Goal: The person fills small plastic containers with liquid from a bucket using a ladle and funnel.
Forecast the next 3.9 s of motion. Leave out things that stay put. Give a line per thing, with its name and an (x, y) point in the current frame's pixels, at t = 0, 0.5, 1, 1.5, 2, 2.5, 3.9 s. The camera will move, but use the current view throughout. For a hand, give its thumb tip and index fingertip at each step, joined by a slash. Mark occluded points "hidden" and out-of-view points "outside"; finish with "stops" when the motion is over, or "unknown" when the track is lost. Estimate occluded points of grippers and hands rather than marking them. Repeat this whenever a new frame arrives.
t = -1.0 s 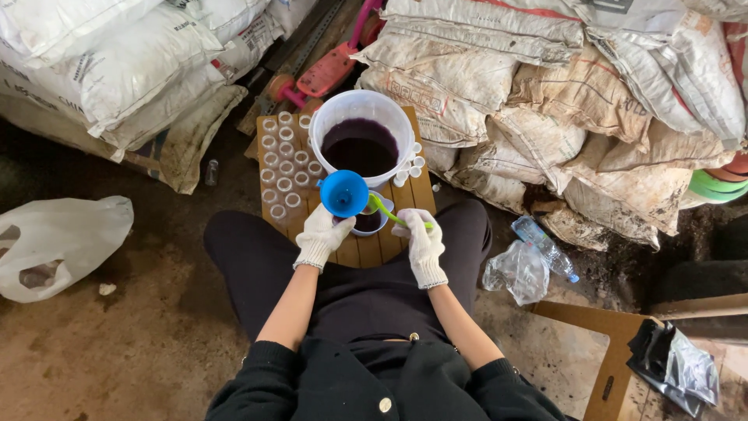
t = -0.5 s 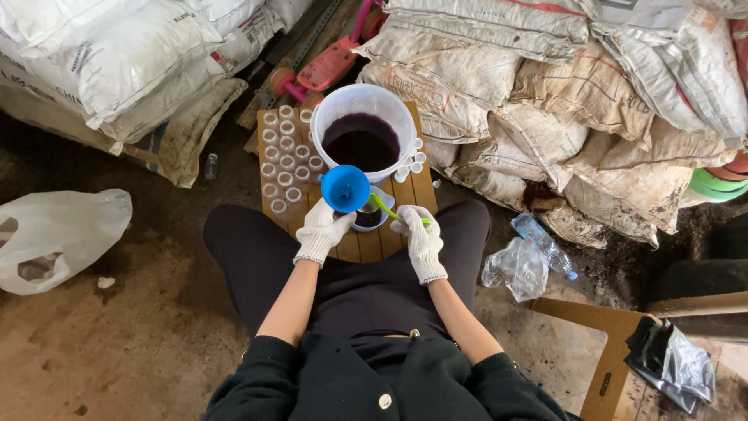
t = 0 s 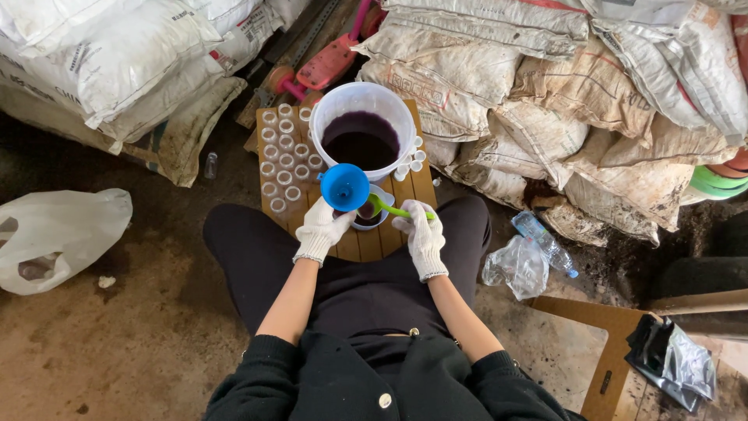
green plastic ladle: (394, 210) (401, 208) (427, 196) (421, 176) (405, 173) (396, 163) (389, 210)
right hand: (406, 201)/(405, 203) (428, 194)/(428, 202) (476, 178)/(468, 185) (484, 174)/(468, 179) (473, 181)/(454, 183) (485, 178)/(464, 186) (400, 197)/(403, 199)

